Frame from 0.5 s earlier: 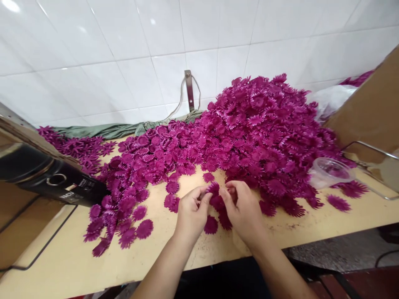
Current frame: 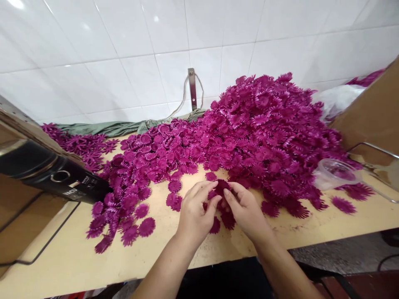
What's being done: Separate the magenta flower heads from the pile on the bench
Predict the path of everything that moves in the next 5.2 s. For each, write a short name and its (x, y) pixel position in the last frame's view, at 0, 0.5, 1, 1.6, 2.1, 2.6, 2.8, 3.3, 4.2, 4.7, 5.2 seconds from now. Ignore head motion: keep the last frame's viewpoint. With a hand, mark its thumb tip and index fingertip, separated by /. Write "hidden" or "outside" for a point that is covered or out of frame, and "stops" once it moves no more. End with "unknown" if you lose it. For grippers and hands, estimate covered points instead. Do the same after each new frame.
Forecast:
magenta flower head: (220, 189) (216, 190) (220, 191) (223, 188) (187, 167) hidden hidden hidden hidden hidden hidden
magenta flower head: (214, 225) (214, 225) (214, 225) (214, 225) (214, 225) (214, 225) (199, 219) (221, 190) (229, 191) (224, 189) (218, 192)
small magenta flower head: hidden hidden hidden hidden (192, 200) (192, 200) (192, 200) (202, 194) (209, 182) hidden hidden
left hand: (215, 196)/(219, 185) (211, 188)/(212, 194) (214, 192)/(214, 197) (226, 192)/(226, 183) (194, 167)/(196, 166) (176, 200)/(170, 182) (165, 198)/(164, 182) (194, 191)/(192, 177) (215, 184)/(214, 175) (225, 185)/(227, 184) (212, 188)/(213, 195)
right hand: (223, 190)/(220, 191) (218, 192)/(216, 190) (222, 189)/(217, 191) (227, 177)/(230, 192) (234, 188)/(233, 194) (217, 200)/(221, 213) (199, 213)/(201, 222) (218, 181)/(221, 193) (231, 186)/(228, 192) (232, 183)/(226, 176) (217, 194)/(215, 190)

